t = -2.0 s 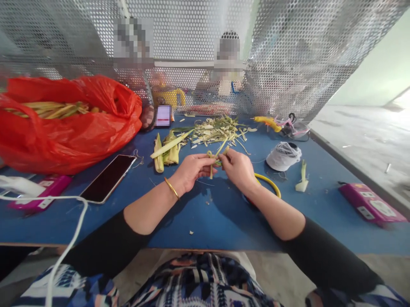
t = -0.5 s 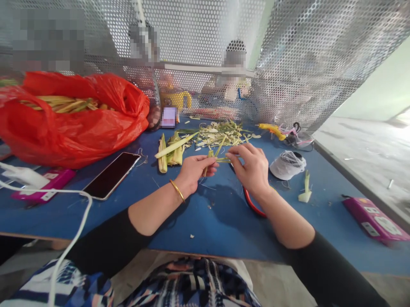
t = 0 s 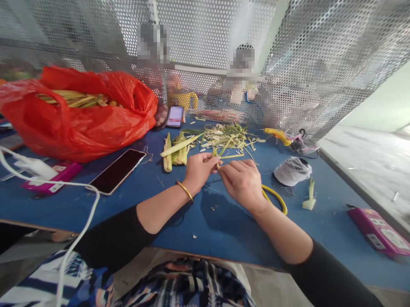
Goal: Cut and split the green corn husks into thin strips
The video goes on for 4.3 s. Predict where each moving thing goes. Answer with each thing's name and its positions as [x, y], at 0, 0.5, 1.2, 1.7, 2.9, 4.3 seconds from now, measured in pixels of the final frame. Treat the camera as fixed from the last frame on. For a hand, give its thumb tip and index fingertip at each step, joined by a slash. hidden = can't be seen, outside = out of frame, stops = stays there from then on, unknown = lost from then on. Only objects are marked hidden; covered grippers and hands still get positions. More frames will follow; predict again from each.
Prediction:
crossed green corn husk strips: [218, 159] [220, 163] [223, 165] [223, 165] [232, 187] [211, 137]
left hand: [220, 158]/[222, 161] [225, 162]/[222, 165] [225, 167]/[224, 166] [223, 168]/[224, 168] [235, 191]/[229, 198] [221, 136]/[217, 142]
right hand: [220, 168]/[220, 177] [235, 154]/[232, 156] [228, 166]/[229, 171] [227, 164]/[229, 168] [231, 159]/[235, 163] [222, 144]/[223, 152]

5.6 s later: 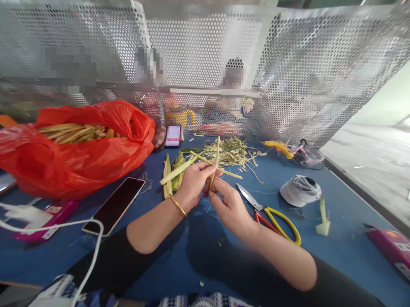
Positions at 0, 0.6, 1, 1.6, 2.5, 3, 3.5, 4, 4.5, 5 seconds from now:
crossed green corn husk strips: [215, 167] [214, 169] [217, 174] [225, 184] [228, 185] [219, 161] [214, 161] [217, 165] [218, 171] [220, 174]
left hand: [218, 166]/[218, 165] [219, 168]/[216, 167] [222, 169]/[221, 175] [233, 184]/[228, 190] [234, 184]/[228, 195] [231, 167]/[229, 168] [221, 162]/[222, 160] [228, 167]/[220, 171] [224, 162]/[224, 176] [226, 171]/[226, 179]
right hand: [213, 192]/[215, 202] [221, 175]/[224, 186] [229, 164]/[229, 170] [228, 163]/[232, 174] [228, 167]/[228, 175] [219, 176]/[219, 188] [222, 175]/[224, 187] [223, 176]/[228, 193] [233, 158]/[229, 170] [238, 154]/[232, 164]

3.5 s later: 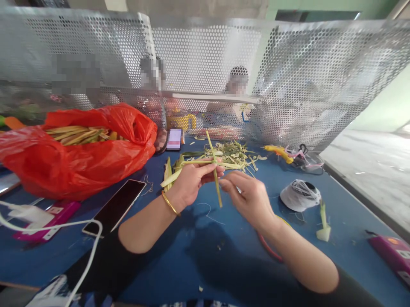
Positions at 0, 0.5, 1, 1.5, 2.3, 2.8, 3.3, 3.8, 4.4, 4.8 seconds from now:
crossed green corn husk strips: [215, 164] [218, 168] [219, 173] [220, 177] [214, 167] [216, 171] [217, 175] [217, 174] [217, 173] [218, 176]
left hand: [221, 165]/[222, 163] [229, 170]/[220, 173] [225, 165]/[224, 178] [226, 173]/[226, 182] [219, 163]/[219, 165] [223, 169]/[221, 168] [224, 173]/[220, 171] [225, 169]/[220, 170] [220, 170]/[220, 170] [223, 172]/[221, 176]
right hand: [222, 178]/[224, 189] [223, 179]/[228, 195] [233, 161]/[229, 173] [238, 157]/[232, 167] [223, 176]/[227, 177] [220, 172]/[222, 178] [219, 176]/[223, 181] [220, 177]/[222, 182] [223, 172]/[223, 177] [225, 172]/[224, 178]

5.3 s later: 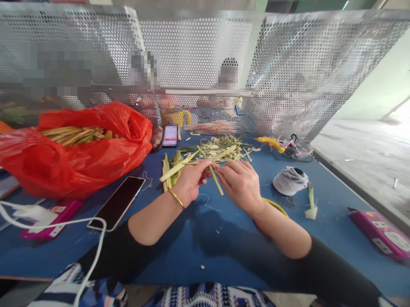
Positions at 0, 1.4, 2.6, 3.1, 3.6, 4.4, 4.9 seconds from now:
crossed green corn husk strips: [211, 165] [210, 157] [214, 167] [214, 169] [214, 168] [208, 159] [214, 157]
scissors with red and yellow handles: hidden [256, 203] [258, 207] [257, 207] [259, 206] [253, 212] [251, 212]
left hand: [213, 160]/[212, 163] [216, 166]/[212, 156] [216, 176]/[217, 163] [216, 177]/[217, 166] [215, 178]/[218, 166] [208, 153]/[212, 157] [217, 157]/[221, 159]
right hand: [216, 170]/[215, 175] [263, 222]/[240, 198] [250, 220]/[241, 199] [250, 218]/[243, 197] [251, 218]/[244, 195] [256, 215]/[249, 205] [219, 154]/[222, 158]

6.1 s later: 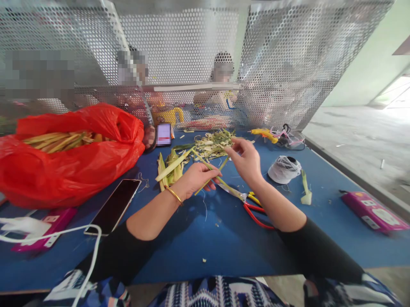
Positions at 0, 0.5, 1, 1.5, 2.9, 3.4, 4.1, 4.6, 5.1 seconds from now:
crossed green corn husk strips: [216, 173] [217, 173] [208, 165] [207, 161] [211, 163] [213, 161] [213, 161] [214, 164] [214, 165]
left hand: [221, 172]/[221, 177] [219, 169]/[220, 179] [213, 164]/[214, 166] [215, 155]/[212, 161] [212, 168]/[212, 167] [216, 164]/[215, 164] [219, 163]/[208, 161] [222, 164]/[210, 163] [220, 166]/[212, 165]
right hand: [223, 147]/[223, 150] [218, 158]/[221, 164] [214, 162]/[212, 167] [211, 165]/[208, 167] [217, 159]/[215, 166] [219, 161]/[218, 164] [218, 155]/[218, 157] [217, 164]/[220, 169] [219, 167]/[220, 172]

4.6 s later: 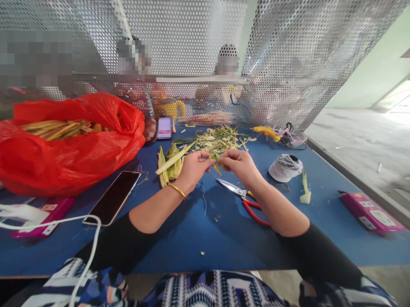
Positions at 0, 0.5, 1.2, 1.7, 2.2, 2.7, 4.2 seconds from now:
left hand: [225, 160]/[213, 158] [222, 162]/[214, 160] [215, 160]/[211, 158] [216, 157]/[210, 158] [217, 162]/[213, 162] [218, 161]/[212, 161] [216, 164]/[215, 162]
right hand: [220, 159]/[222, 165] [220, 163]/[222, 168] [218, 161]/[217, 163] [217, 156]/[211, 157] [219, 151]/[223, 156] [221, 150]/[219, 151] [218, 160]/[219, 162]

